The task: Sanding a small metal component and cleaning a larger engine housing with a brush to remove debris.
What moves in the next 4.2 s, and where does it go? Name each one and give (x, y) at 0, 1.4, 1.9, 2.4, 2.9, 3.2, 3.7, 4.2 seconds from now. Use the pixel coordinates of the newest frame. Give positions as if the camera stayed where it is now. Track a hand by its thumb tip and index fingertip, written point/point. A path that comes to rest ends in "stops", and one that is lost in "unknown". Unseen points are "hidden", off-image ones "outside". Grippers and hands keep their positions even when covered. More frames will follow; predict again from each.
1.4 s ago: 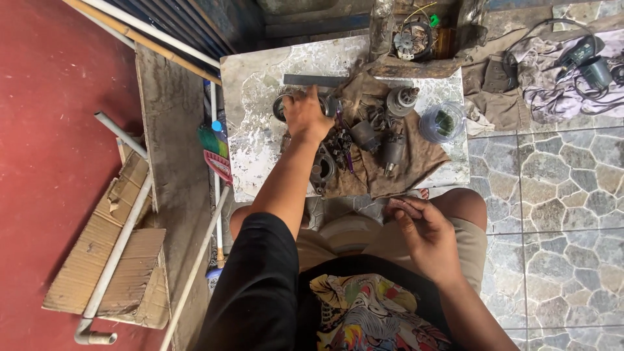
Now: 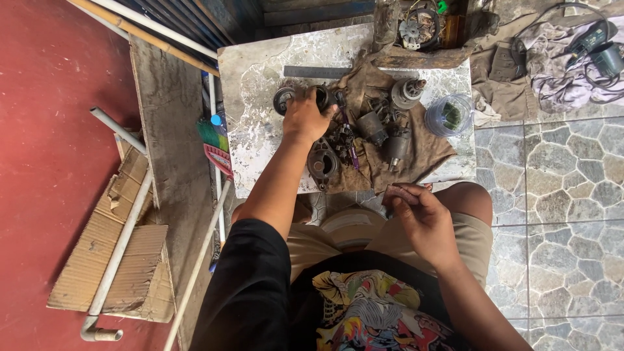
grey cast metal engine housing: (323, 163) (318, 172) (311, 174) (316, 201) (304, 229) (297, 273) (299, 276) (311, 275)
purple toothbrush: (351, 149) (351, 149) (351, 149) (351, 149) (351, 149) (351, 149) (359, 153) (379, 154)
small reddish sandpaper piece: (395, 194) (348, 113) stops
left hand: (336, 107)/(313, 89) (337, 181)/(305, 165) (320, 185)/(304, 179) (289, 214)/(310, 192) (285, 248)/(301, 218) (284, 302)/(300, 264) (289, 310)/(297, 269) (303, 306)/(306, 264)
right hand: (387, 203)/(388, 192) (408, 207)/(407, 193) (405, 210)/(400, 193) (366, 213)/(367, 192) (361, 205)/(363, 194) (371, 175)/(372, 166) (362, 166)/(364, 155) (392, 166)/(389, 152)

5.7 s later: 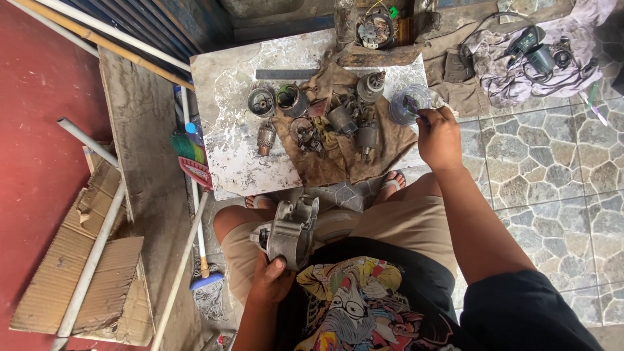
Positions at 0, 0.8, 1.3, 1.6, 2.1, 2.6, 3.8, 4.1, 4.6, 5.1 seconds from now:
grey cast metal engine housing: (289, 232) (290, 233) (267, 198) (260, 180) (263, 183) (257, 185) (256, 188) (258, 178) (283, 161) (300, 163)
purple toothbrush: (417, 111) (429, 112) (468, 121) (392, 178) (313, 231) (294, 247) (287, 248) (280, 268) (275, 228) (295, 221)
left hand: (283, 264)/(285, 228) (281, 265)/(286, 227) (231, 227)/(270, 193) (238, 211)/(259, 175) (254, 219)/(250, 183) (238, 219)/(240, 176) (217, 221)/(234, 157) (214, 209)/(240, 166) (237, 181)/(267, 152) (251, 176)/(287, 157)
right hand: (422, 121)/(420, 114) (436, 118)/(436, 114) (503, 146)/(499, 136) (435, 209)/(428, 188) (385, 231)/(378, 217) (372, 248)/(349, 230) (373, 254)/(352, 223) (361, 272)/(343, 244) (361, 231)/(338, 199) (374, 220)/(351, 197)

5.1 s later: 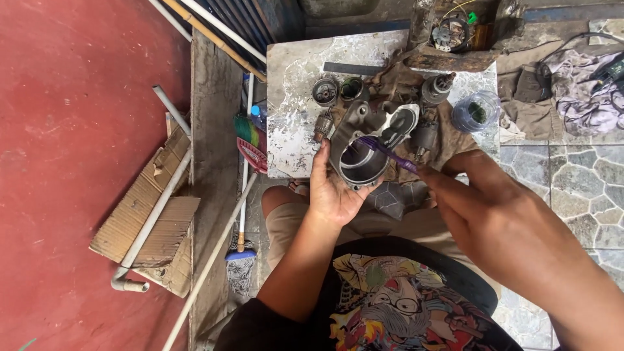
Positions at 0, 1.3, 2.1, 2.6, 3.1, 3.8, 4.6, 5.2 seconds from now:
grey cast metal engine housing: (369, 141) (385, 165) (384, 160) (384, 163) (381, 152) (382, 151) (386, 157) (380, 153)
purple toothbrush: (398, 159) (419, 222) (407, 216) (403, 224) (424, 219) (424, 203) (433, 206) (460, 194)
left hand: (322, 145)/(356, 135) (338, 148)/(365, 147) (335, 143)/(368, 143) (333, 147)/(366, 144) (333, 145)/(354, 142) (339, 136)/(359, 132) (345, 139)/(367, 134) (340, 143)/(349, 134)
right hand: (444, 195)/(425, 170) (411, 231)/(402, 219) (420, 230)/(393, 209) (411, 244)/(388, 222) (422, 243)/(418, 227) (425, 219)/(414, 199) (427, 230)/(424, 208) (459, 214)/(455, 199)

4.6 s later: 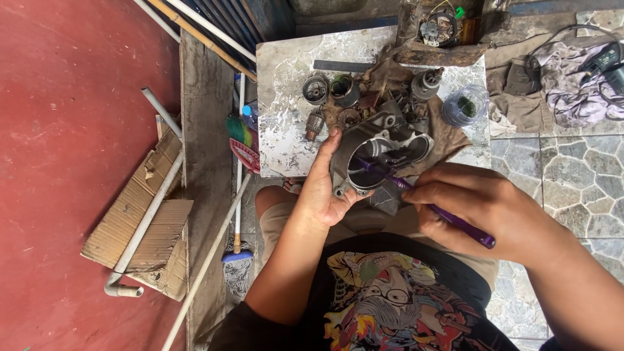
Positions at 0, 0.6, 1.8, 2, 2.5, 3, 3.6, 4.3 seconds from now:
grey cast metal engine housing: (375, 153) (369, 149) (354, 141) (353, 141) (359, 151) (349, 150) (346, 154) (350, 161)
purple toothbrush: (421, 200) (448, 187) (437, 204) (432, 211) (483, 172) (505, 167) (465, 161) (463, 189)
left hand: (333, 136)/(356, 131) (328, 140)/(338, 132) (319, 139)/(332, 134) (316, 139)/(331, 137) (316, 135)/(335, 130) (302, 134)/(342, 137) (307, 142)/(344, 146) (305, 149)/(329, 144)
right hand: (416, 225)/(412, 202) (447, 207)/(443, 192) (437, 220)/(441, 214) (435, 214)/(441, 218) (481, 183)/(474, 169) (506, 177)/(511, 169) (476, 174)/(484, 168) (464, 193)/(464, 191)

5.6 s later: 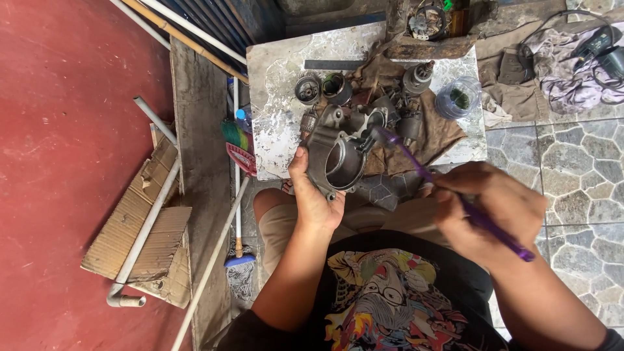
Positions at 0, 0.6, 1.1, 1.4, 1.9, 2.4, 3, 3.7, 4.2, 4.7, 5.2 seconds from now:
grey cast metal engine housing: (341, 151) (347, 154) (345, 161) (341, 158) (344, 164) (340, 173) (350, 169) (353, 171) (344, 161) (327, 160) (327, 157)
purple toothbrush: (447, 190) (475, 184) (481, 178) (468, 177) (441, 191) (451, 194) (432, 187) (431, 180) (432, 171) (393, 182) (388, 175)
left hand: (299, 153)/(320, 140) (299, 144)/(313, 131) (301, 140)/(335, 144) (302, 144)/(335, 145) (317, 171)/(334, 154) (323, 187)/(319, 162) (310, 160)/(341, 154) (318, 157)/(356, 164) (319, 173)/(333, 154) (344, 183)/(314, 147) (343, 179)/(317, 149)
right hand: (436, 189)/(444, 192) (475, 195)/(478, 184) (494, 192)/(487, 182) (474, 186)/(473, 184) (445, 204)/(444, 190) (462, 200)/(463, 199) (441, 199)/(444, 193) (441, 191)/(445, 186) (447, 203)/(446, 179) (406, 206)/(402, 188) (402, 189)/(396, 181)

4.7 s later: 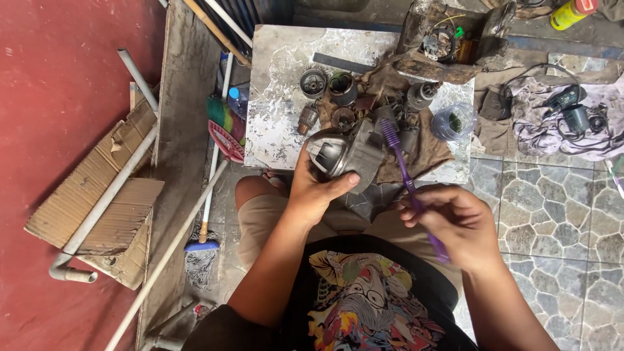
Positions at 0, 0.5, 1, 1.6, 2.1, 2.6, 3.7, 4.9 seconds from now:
grey cast metal engine housing: (348, 156) (347, 153) (349, 155) (352, 153) (359, 145) (372, 140) (373, 151) (374, 155)
purple toothbrush: (411, 190) (404, 182) (427, 175) (409, 172) (407, 167) (379, 186) (426, 169) (435, 171)
left hand: (363, 182)/(335, 141) (360, 178)/(337, 143) (368, 190)/(333, 136) (365, 181)/(333, 130) (372, 176)/(341, 128) (374, 178)/(355, 121) (385, 182)/(355, 130) (384, 186)/(355, 133)
right hand: (422, 215)/(419, 197) (415, 199)/(412, 189) (436, 188)/(433, 179) (433, 198)/(428, 193) (433, 196)/(429, 187) (409, 214)/(401, 200) (451, 190)/(451, 183) (459, 196)/(464, 195)

